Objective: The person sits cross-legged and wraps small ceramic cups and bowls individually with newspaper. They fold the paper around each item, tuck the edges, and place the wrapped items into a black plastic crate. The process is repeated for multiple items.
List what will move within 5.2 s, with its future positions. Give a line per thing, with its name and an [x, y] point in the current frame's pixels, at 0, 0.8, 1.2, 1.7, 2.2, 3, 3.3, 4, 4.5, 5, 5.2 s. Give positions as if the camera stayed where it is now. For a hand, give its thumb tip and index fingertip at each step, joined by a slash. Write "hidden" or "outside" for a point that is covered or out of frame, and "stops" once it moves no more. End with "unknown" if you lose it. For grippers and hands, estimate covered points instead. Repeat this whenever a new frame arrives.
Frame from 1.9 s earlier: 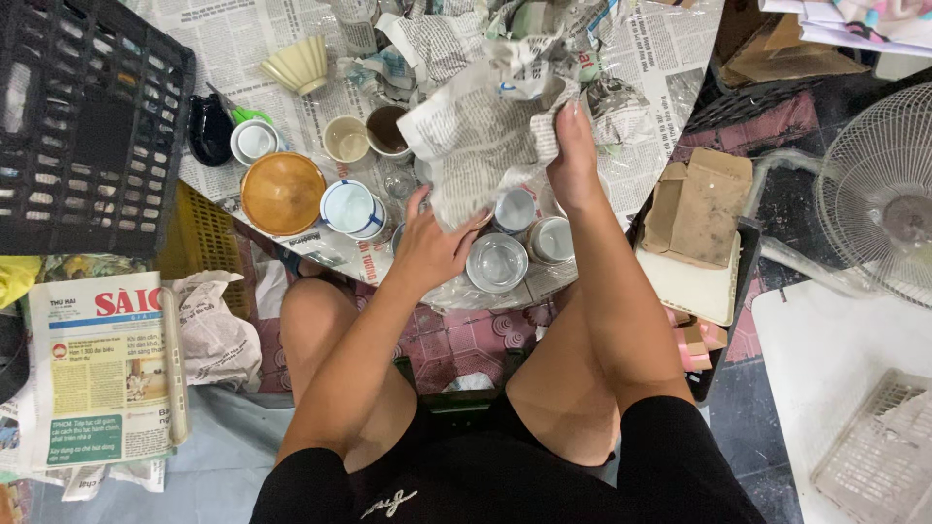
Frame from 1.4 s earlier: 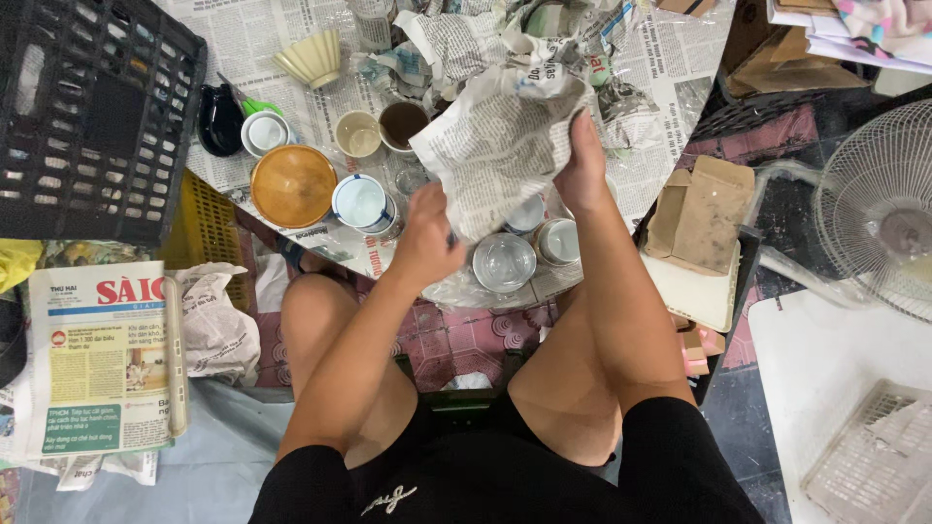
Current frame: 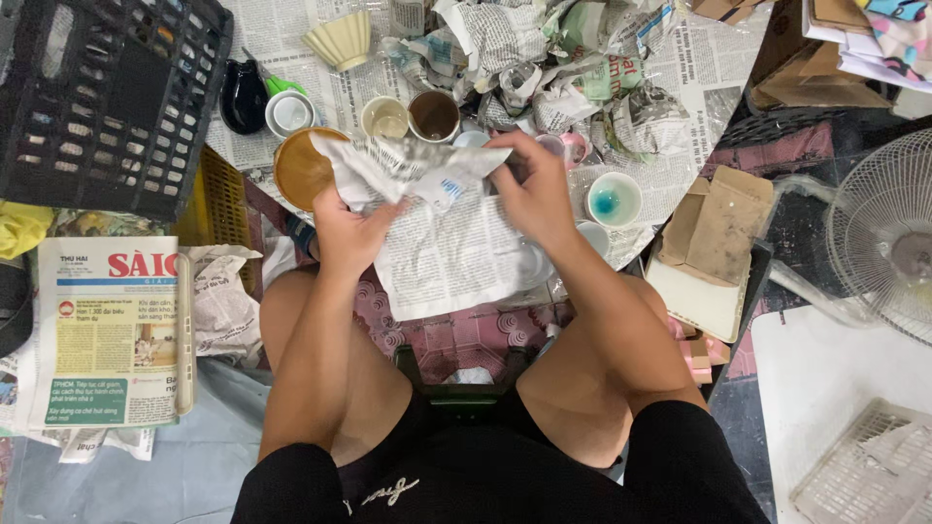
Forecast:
newspaper sheet with blue "Đánh thức Ngọc Linh" headline: [437, 218] [437, 196] [448, 164] [404, 154] [443, 175] [441, 241] [435, 212] [443, 152] [440, 155] [437, 173] [440, 172]
left hand: [401, 195]/[388, 173] [369, 172]/[375, 174] [386, 179]/[389, 184] [335, 163]/[344, 145] [439, 240]/[413, 190] [393, 245]/[406, 243] [380, 197]/[384, 162] [380, 187]/[369, 144] [393, 176]/[338, 123] [369, 170]/[374, 162] [371, 169]/[372, 154]
right hand: [487, 163]/[483, 148] [508, 139]/[503, 135] [526, 130]/[519, 144] [465, 196]/[472, 133] [478, 194]/[499, 132] [485, 231]/[470, 160] [482, 192]/[470, 186] [497, 159]/[512, 134] [507, 154]/[508, 143] [497, 160]/[496, 152] [500, 155]/[497, 145]

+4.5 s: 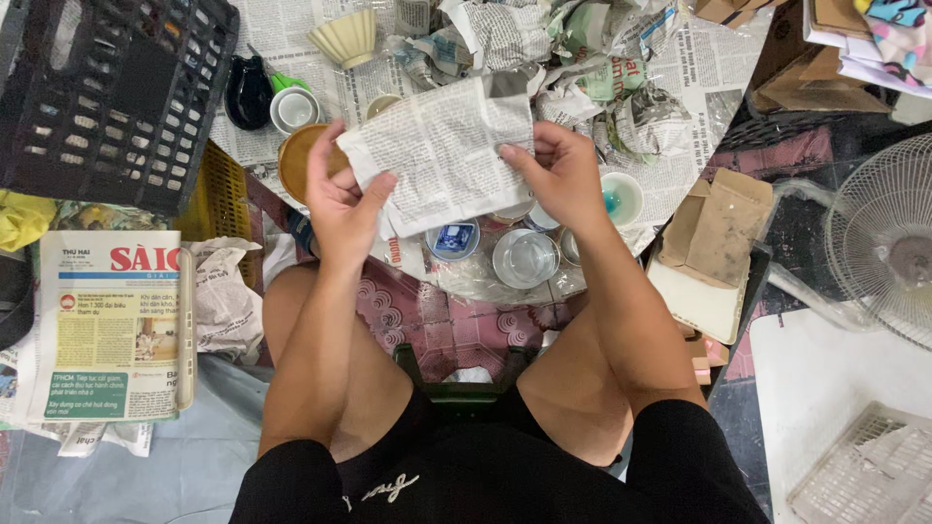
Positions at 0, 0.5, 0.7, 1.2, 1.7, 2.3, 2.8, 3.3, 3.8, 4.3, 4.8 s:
newspaper sheet with blue "Đánh thức Ngọc Linh" headline: [440, 154] [437, 172] [439, 171] [441, 160] [451, 184] [472, 181] [474, 236] [475, 215] [466, 219] [434, 190] [445, 222]
left hand: [392, 175]/[338, 122] [369, 169]/[374, 161] [371, 168]/[372, 153] [394, 184]/[387, 162] [388, 191]/[386, 185] [382, 227]/[411, 211] [464, 238]/[457, 229] [476, 240]/[480, 228] [465, 228]/[464, 219] [417, 199]/[414, 191] [405, 205]/[419, 210]
right hand: [507, 153]/[507, 143] [496, 160]/[495, 152] [500, 155]/[497, 144] [514, 156]/[511, 140] [529, 155]/[522, 163] [533, 145]/[547, 126] [480, 196]/[483, 150] [492, 164]/[491, 152] [486, 169]/[478, 160] [464, 196]/[470, 190] [479, 195]/[462, 197]

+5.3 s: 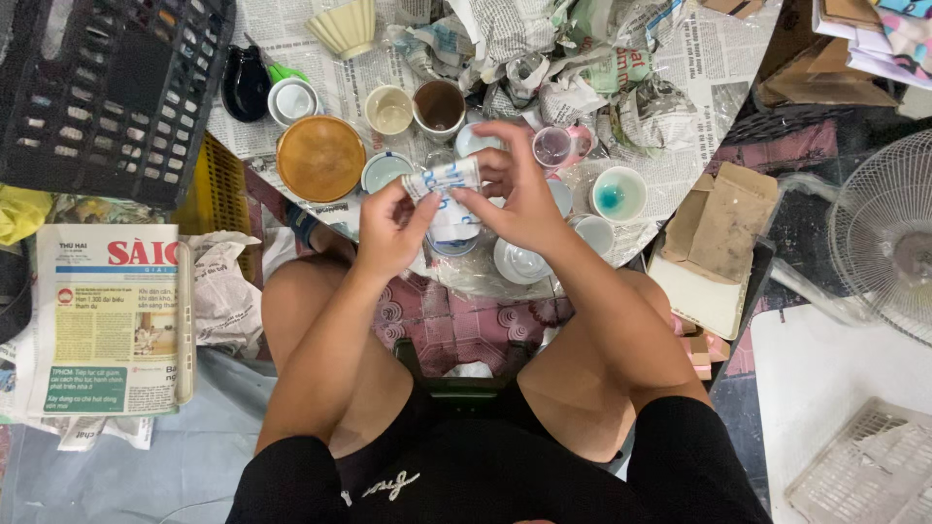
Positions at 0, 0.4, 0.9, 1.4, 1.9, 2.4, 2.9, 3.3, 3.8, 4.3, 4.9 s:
newspaper sheet with blue "Đánh thức Ngọc Linh" headline: [447, 196] [448, 190] [446, 207] [443, 187] [445, 198] [450, 197] [449, 197] [440, 190] [449, 198] [233, 112] outside
left hand: [436, 199]/[435, 189] [432, 200]/[430, 183] [412, 199]/[427, 198] [421, 186]/[425, 164] [422, 188]/[426, 177] [439, 199]/[443, 196] [442, 200]/[444, 192] [429, 190]/[437, 200] [405, 211]/[433, 197] [410, 190]/[410, 156] [420, 183]/[401, 143]
right hand: [461, 197]/[480, 137] [464, 194]/[457, 181] [487, 200]/[452, 179] [460, 190]/[456, 165] [457, 189]/[449, 176] [469, 176]/[454, 167] [473, 172]/[459, 169] [472, 179]/[461, 171] [469, 196]/[461, 186] [315, 107]/[330, 73] [292, 166]/[247, 74]

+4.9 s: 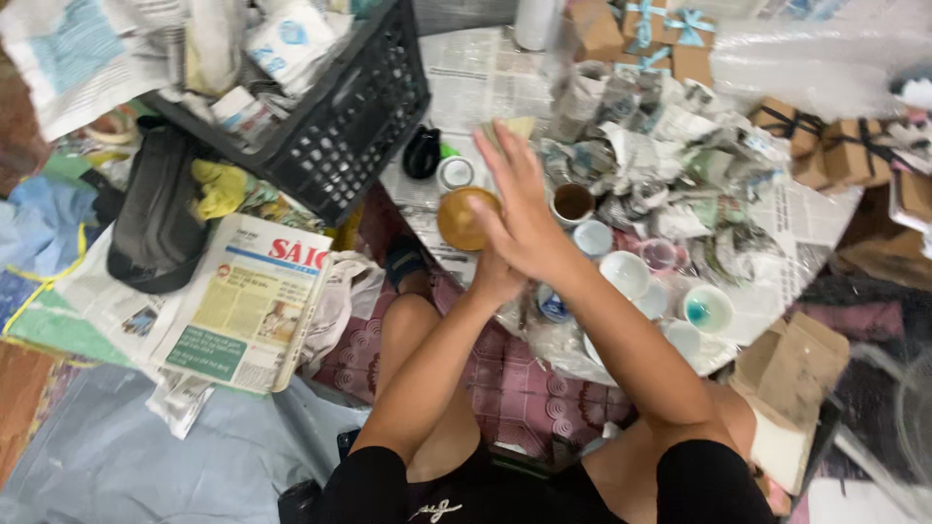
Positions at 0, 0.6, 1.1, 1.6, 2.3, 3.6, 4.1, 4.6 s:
newspaper sheet with blue "Gần cơ sở" headline: [743, 255] [743, 255] [743, 255] [755, 232] [618, 240] [603, 238] [603, 225] [601, 221]
small white ceramic bowl: hidden hidden hidden hidden hidden hidden [551, 269] [587, 261]
left hand: [541, 245]/[537, 211] [581, 271]/[588, 245] [588, 283]/[598, 266] [591, 289]/[601, 265] [588, 287]/[563, 225] [576, 253]/[564, 237] [551, 232]/[553, 230] [543, 241]/[540, 260]
right hand: [474, 203]/[480, 135] [763, 237]/[781, 222] [687, 265]/[756, 225] [707, 252]/[766, 218] [653, 250]/[606, 230] [637, 246]/[615, 244] [653, 245]/[626, 239] [599, 265]/[641, 217]

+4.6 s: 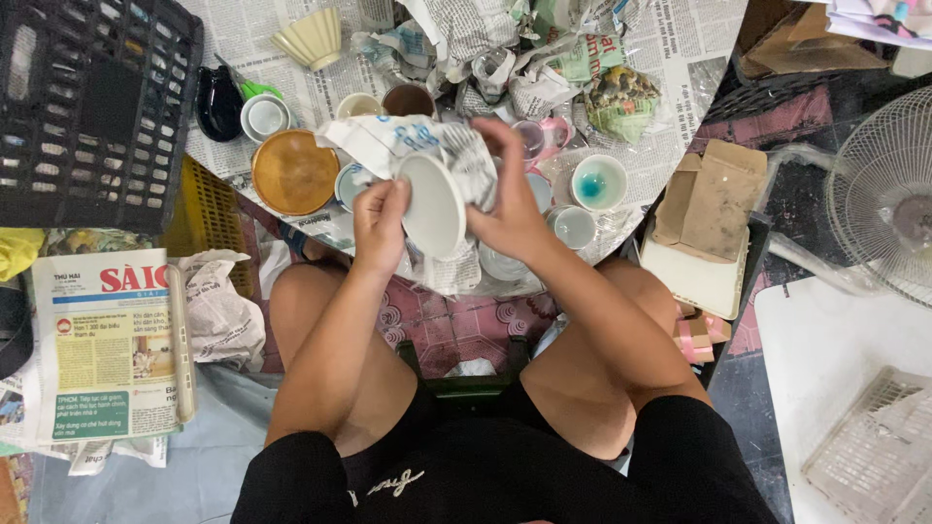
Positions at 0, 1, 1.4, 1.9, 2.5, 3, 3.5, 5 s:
newspaper sheet with blue "Gần cơ sở" headline: [430, 153] [479, 214] [487, 213] [485, 212] [452, 187] [464, 197] [428, 241] [461, 309]
small white ceramic bowl: [433, 205] [628, 157] [612, 175] [608, 181] [584, 177] stops
left hand: [403, 183]/[411, 205] [475, 219]/[481, 222] [486, 220]/[492, 222] [488, 217]/[493, 220] [469, 227]/[466, 186] [428, 209]/[408, 182] [388, 225]/[392, 220] [411, 295]/[414, 290]
right hand: [454, 202]/[481, 127] [645, 138]/[644, 135] [623, 159]/[624, 153] [621, 164]/[621, 149] [490, 212]/[501, 139] [546, 191]/[541, 187] [531, 283]/[516, 273] [524, 283]/[521, 265]

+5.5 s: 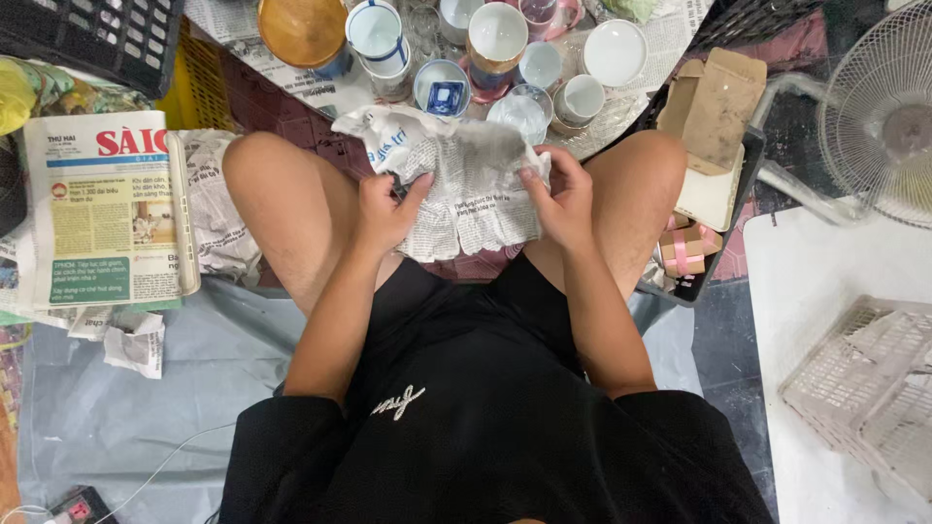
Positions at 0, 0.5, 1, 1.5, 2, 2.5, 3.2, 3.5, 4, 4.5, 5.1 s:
newspaper sheet with blue "Gần cơ sở" headline: [459, 182] [459, 180] [477, 215] [481, 220] [471, 228] [470, 224] [484, 215] [481, 215] [471, 243] [485, 235] [484, 250]
left hand: [429, 178]/[417, 187] [420, 180]/[412, 184] [396, 191]/[419, 189] [415, 209]/[427, 197] [457, 198]/[453, 185] [452, 191]/[443, 180] [458, 200]/[454, 193] [446, 186]/[444, 190] [462, 209]/[452, 209] [458, 208]/[450, 205] [470, 229]/[467, 212]
right hand: [524, 172]/[531, 149] [523, 166]/[527, 147] [536, 178]/[540, 174] [522, 185]/[540, 147] [501, 193]/[509, 152] [503, 186]/[509, 168] [529, 168]/[535, 180] [515, 182]/[522, 166] [481, 204]/[506, 148] [521, 176]/[522, 170] [512, 189]/[516, 183]

